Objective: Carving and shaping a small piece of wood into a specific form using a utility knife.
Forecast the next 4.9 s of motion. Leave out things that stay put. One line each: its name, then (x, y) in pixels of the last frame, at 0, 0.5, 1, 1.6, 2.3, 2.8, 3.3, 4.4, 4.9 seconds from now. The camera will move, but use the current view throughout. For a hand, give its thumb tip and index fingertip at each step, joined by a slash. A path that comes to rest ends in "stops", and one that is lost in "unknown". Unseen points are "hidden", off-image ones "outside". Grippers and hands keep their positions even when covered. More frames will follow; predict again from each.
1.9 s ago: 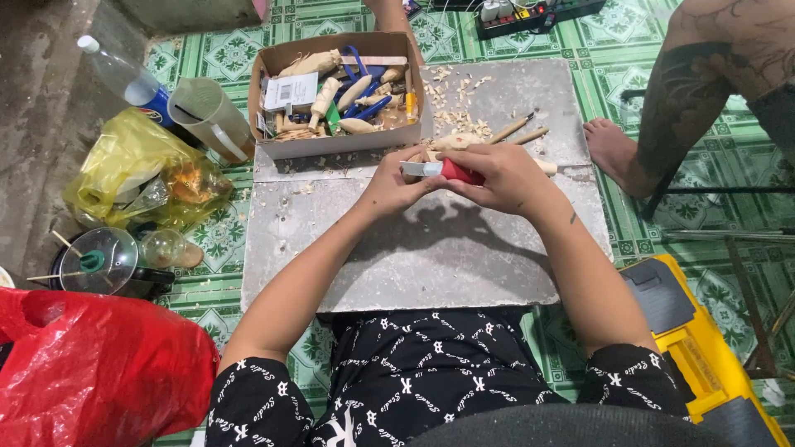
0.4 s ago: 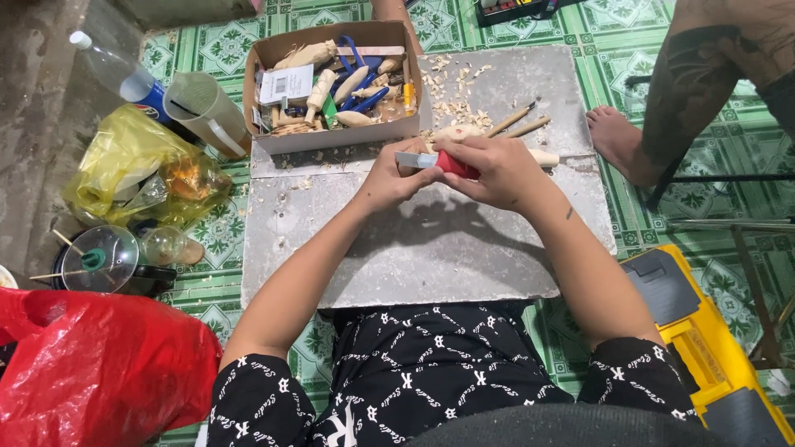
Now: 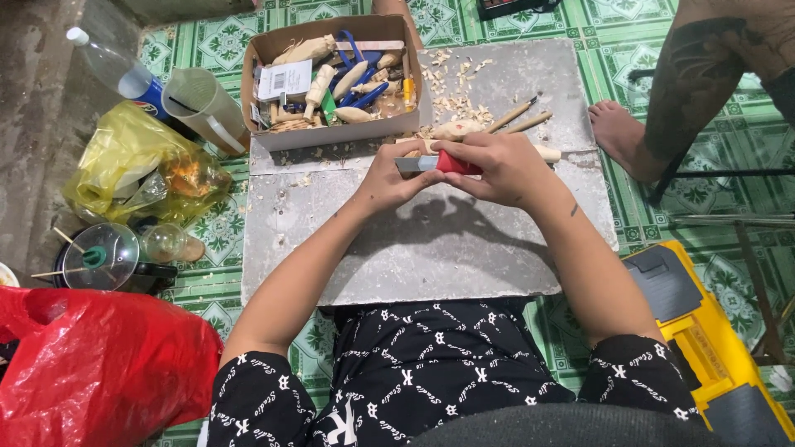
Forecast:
red-handled utility knife: (445, 161) (445, 155) (447, 145) (443, 156) (450, 145) (452, 137) (452, 142) (444, 152) (443, 158)
small whittled piece of wood: (409, 158) (401, 157) (392, 147) (406, 162) (401, 153) (420, 150) (424, 157) (415, 158) (404, 163)
left hand: (447, 173)/(423, 174) (451, 167)/(419, 175) (440, 151)/(405, 162) (443, 164)/(427, 163) (441, 152)/(412, 171) (429, 146)/(434, 155) (437, 159)/(434, 147) (438, 163)/(435, 150) (439, 168)/(428, 168)
right hand: (444, 174)/(440, 146) (446, 166)/(440, 137) (448, 156)/(447, 128) (444, 169)/(438, 140) (449, 158)/(447, 130) (452, 152)/(453, 124) (451, 158)/(452, 129) (443, 166)/(443, 140) (445, 173)/(440, 145)

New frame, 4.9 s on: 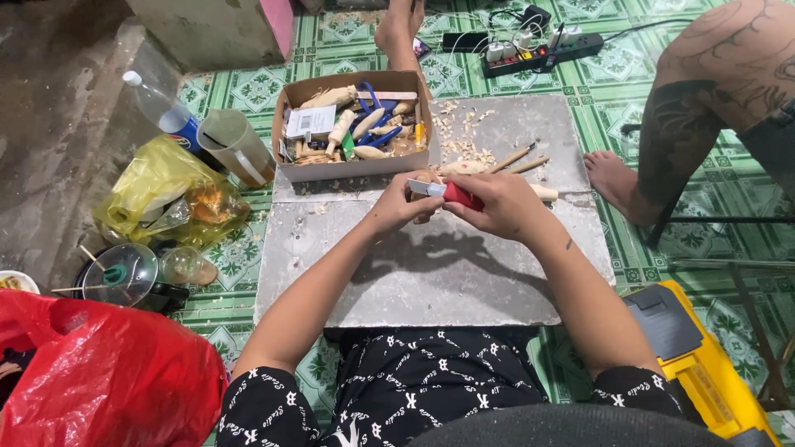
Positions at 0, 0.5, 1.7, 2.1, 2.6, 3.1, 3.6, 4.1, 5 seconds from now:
left hand: (447, 200)/(437, 199) (449, 209)/(424, 210) (453, 208)/(430, 207) (457, 203)/(424, 205) (449, 192)/(424, 199) (437, 196)/(437, 199) (439, 199)/(442, 184) (437, 195)/(438, 179) (450, 214)/(423, 210)

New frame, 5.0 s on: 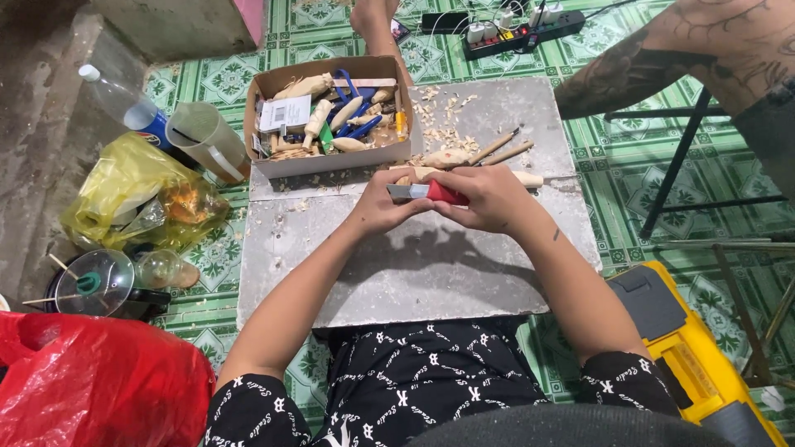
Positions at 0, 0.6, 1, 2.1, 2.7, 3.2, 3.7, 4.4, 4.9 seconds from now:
red-handled utility knife: (435, 191) (437, 184) (441, 174) (439, 175) (435, 186) (437, 183) (442, 173) (433, 194) (435, 190)
small whittled piece of wood: (401, 186) (396, 185) (389, 175) (406, 183) (405, 180) (398, 185) stops
left hand: (438, 203)/(411, 200) (440, 198)/(402, 203) (438, 183)/(398, 194) (429, 184)/(416, 196) (439, 199)/(412, 195) (440, 192)/(410, 201) (422, 189)/(418, 191) (434, 204)/(418, 201) (436, 203)/(404, 204)
right hand: (435, 204)/(431, 182) (439, 196)/(433, 171) (441, 187)/(440, 161) (438, 187)/(437, 162) (438, 197)/(433, 175) (440, 194)/(434, 170) (439, 186)/(440, 161) (434, 205)/(431, 182) (436, 199)/(432, 173)

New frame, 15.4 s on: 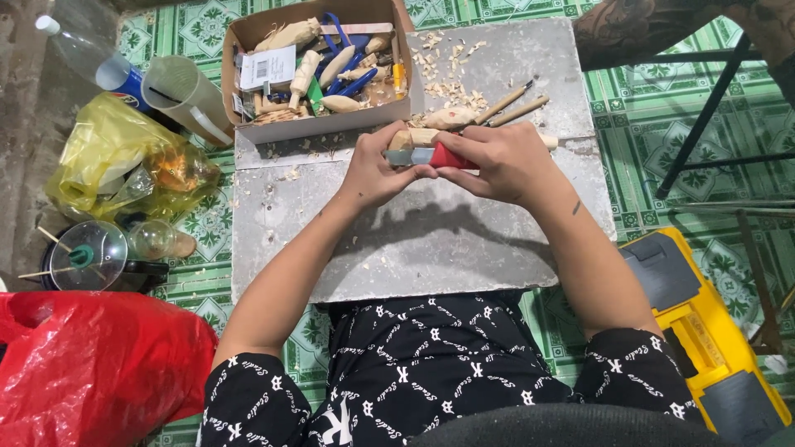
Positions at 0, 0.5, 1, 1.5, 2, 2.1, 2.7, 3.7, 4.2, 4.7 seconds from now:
left hand: (445, 168)/(408, 154) (441, 155)/(403, 153) (436, 152)/(405, 147) (440, 169)/(407, 158) (435, 153)/(398, 153) (436, 148)/(398, 153) (431, 157)/(405, 154) (435, 161)/(396, 162) (436, 158)/(403, 156) (443, 172)/(399, 165)
right hand: (441, 165)/(432, 136) (438, 157)/(437, 127) (438, 155)/(442, 128) (436, 167)/(428, 138) (434, 153)/(428, 122) (436, 150)/(435, 120) (435, 162)/(435, 135) (434, 160)/(433, 132) (434, 159)/(433, 131) (436, 169)/(427, 140)

